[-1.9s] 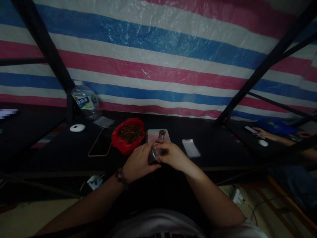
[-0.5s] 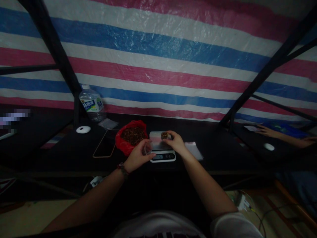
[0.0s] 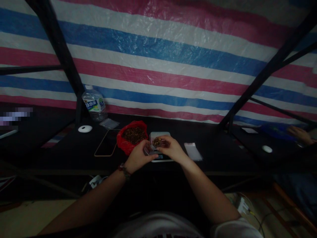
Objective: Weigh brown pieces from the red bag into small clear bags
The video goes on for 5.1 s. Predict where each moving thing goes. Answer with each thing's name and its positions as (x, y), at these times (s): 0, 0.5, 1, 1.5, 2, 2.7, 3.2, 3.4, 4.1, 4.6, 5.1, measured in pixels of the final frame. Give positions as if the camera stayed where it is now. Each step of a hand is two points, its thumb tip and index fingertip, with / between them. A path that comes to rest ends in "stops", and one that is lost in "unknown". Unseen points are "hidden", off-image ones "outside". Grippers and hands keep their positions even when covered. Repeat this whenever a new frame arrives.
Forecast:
small clear measuring cup: (158, 142) (157, 147) (154, 147) (164, 138) stops
small clear zip bag: (149, 149) (149, 150) (150, 152) (146, 155) (148, 166) (157, 156) (159, 154) (160, 155) (160, 154) (159, 157) (159, 160)
left hand: (158, 156)/(152, 146) (158, 157)/(152, 147) (159, 158)/(155, 145) (151, 147)/(152, 143) (152, 151)/(161, 155) (160, 164)/(162, 154) (157, 154)/(160, 149) (156, 152)/(158, 150) (155, 151)/(154, 150) (155, 153)/(156, 153) (156, 156)/(157, 157)
right hand: (157, 149)/(156, 140) (158, 152)/(156, 145) (156, 151)/(149, 139) (164, 141)/(162, 134) (157, 159)/(155, 158) (163, 157)/(161, 147) (165, 153)/(162, 153) (164, 153)/(164, 153) (166, 151)/(166, 151) (163, 154)/(164, 154) (162, 153)/(162, 156)

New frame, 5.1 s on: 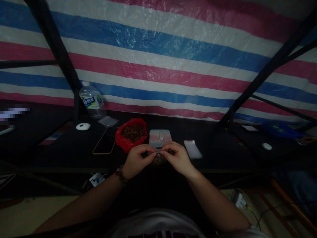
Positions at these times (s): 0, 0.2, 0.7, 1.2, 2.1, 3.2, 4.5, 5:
small clear zip bag: (158, 158) (158, 158) (159, 155) (169, 145) hidden (180, 130) stops
small clear zip bag: hidden hidden hidden hidden hidden (189, 144) (165, 161) (164, 163)
left hand: (155, 153)/(156, 155) (156, 154)/(157, 155) (155, 154)/(156, 154) (154, 151)/(152, 152) (144, 142)/(147, 141) (151, 151)/(154, 151) (158, 160)/(157, 163) (160, 163)/(158, 165)
right hand: (161, 151)/(161, 154) (160, 152)/(160, 154) (161, 153)/(163, 154) (178, 137)/(177, 138) (172, 132)/(171, 125) (185, 149)/(189, 149) (166, 153)/(167, 159) (163, 154)/(162, 159)

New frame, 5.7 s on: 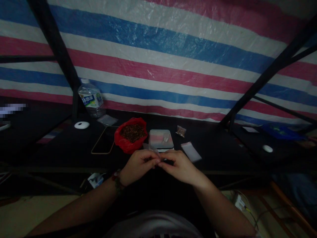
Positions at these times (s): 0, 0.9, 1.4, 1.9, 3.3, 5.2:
small clear measuring cup: (166, 138) (166, 138) (166, 138) (166, 138) (134, 130) (136, 132)
small clear zip bag: (152, 151) (152, 151) (153, 161) (154, 159) (116, 130) (118, 128)
left hand: (159, 160)/(159, 165) (156, 160)/(154, 167) (160, 169)/(160, 151) (155, 165)/(157, 153) (121, 125)/(122, 126) (121, 129)/(119, 125)
right hand: (159, 163)/(154, 163) (161, 161)/(154, 158) (156, 162)/(153, 159) (157, 160)/(153, 156) (135, 133)/(133, 131) (137, 136)/(134, 129)

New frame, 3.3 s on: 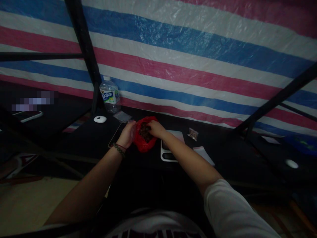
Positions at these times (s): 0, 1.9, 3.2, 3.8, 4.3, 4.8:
small clear measuring cup: (148, 128) (150, 130) (178, 138) stops
small clear zip bag: (133, 127) (135, 125) (169, 157) (173, 152) (168, 158) (166, 154)
left hand: (137, 122)/(138, 123) (138, 126)/(135, 122) (172, 164)/(171, 150) (164, 158)/(170, 144) (171, 170)/(175, 147) (170, 160)/(171, 147)
right hand: (148, 131)/(146, 129) (150, 135)/(147, 127) (180, 146)/(179, 147) (180, 157)/(175, 147) (167, 164)/(165, 157) (178, 140)/(181, 131)

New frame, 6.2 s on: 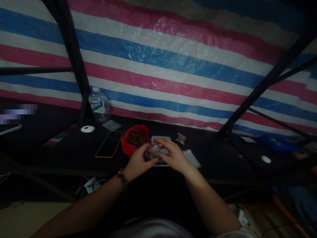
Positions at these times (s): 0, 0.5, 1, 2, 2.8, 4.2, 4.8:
small clear measuring cup: (156, 148) (151, 138) (141, 140) (139, 140) (136, 138) (148, 138) (164, 143)
small clear zip bag: (150, 154) (116, 132) (118, 155) (123, 149) (123, 146) (130, 141) (152, 160)
left hand: (157, 159)/(155, 146) (127, 131)/(123, 126) (131, 153)/(131, 147) (131, 154)/(133, 148) (127, 147)/(127, 142) (139, 143)/(134, 132) (159, 167)/(157, 156)
right hand: (157, 154)/(153, 140) (151, 142)/(148, 135) (144, 142)/(140, 143) (140, 145)/(135, 139) (137, 142)/(132, 142) (148, 142)/(147, 135) (165, 153)/(163, 148)

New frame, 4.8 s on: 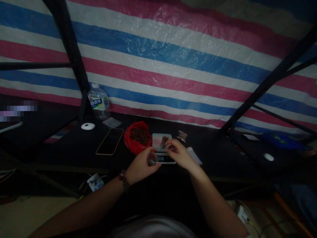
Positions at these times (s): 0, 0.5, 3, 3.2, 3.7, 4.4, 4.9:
small clear zip bag: (153, 158) (161, 157) (178, 188) (176, 184) (176, 182) (170, 185) (170, 185)
right hand: (166, 150)/(164, 146) (169, 158)/(162, 152) (182, 185)/(177, 186) (184, 180)/(178, 178) (183, 187)/(177, 184) (177, 187)/(171, 182) (178, 186)/(175, 186)

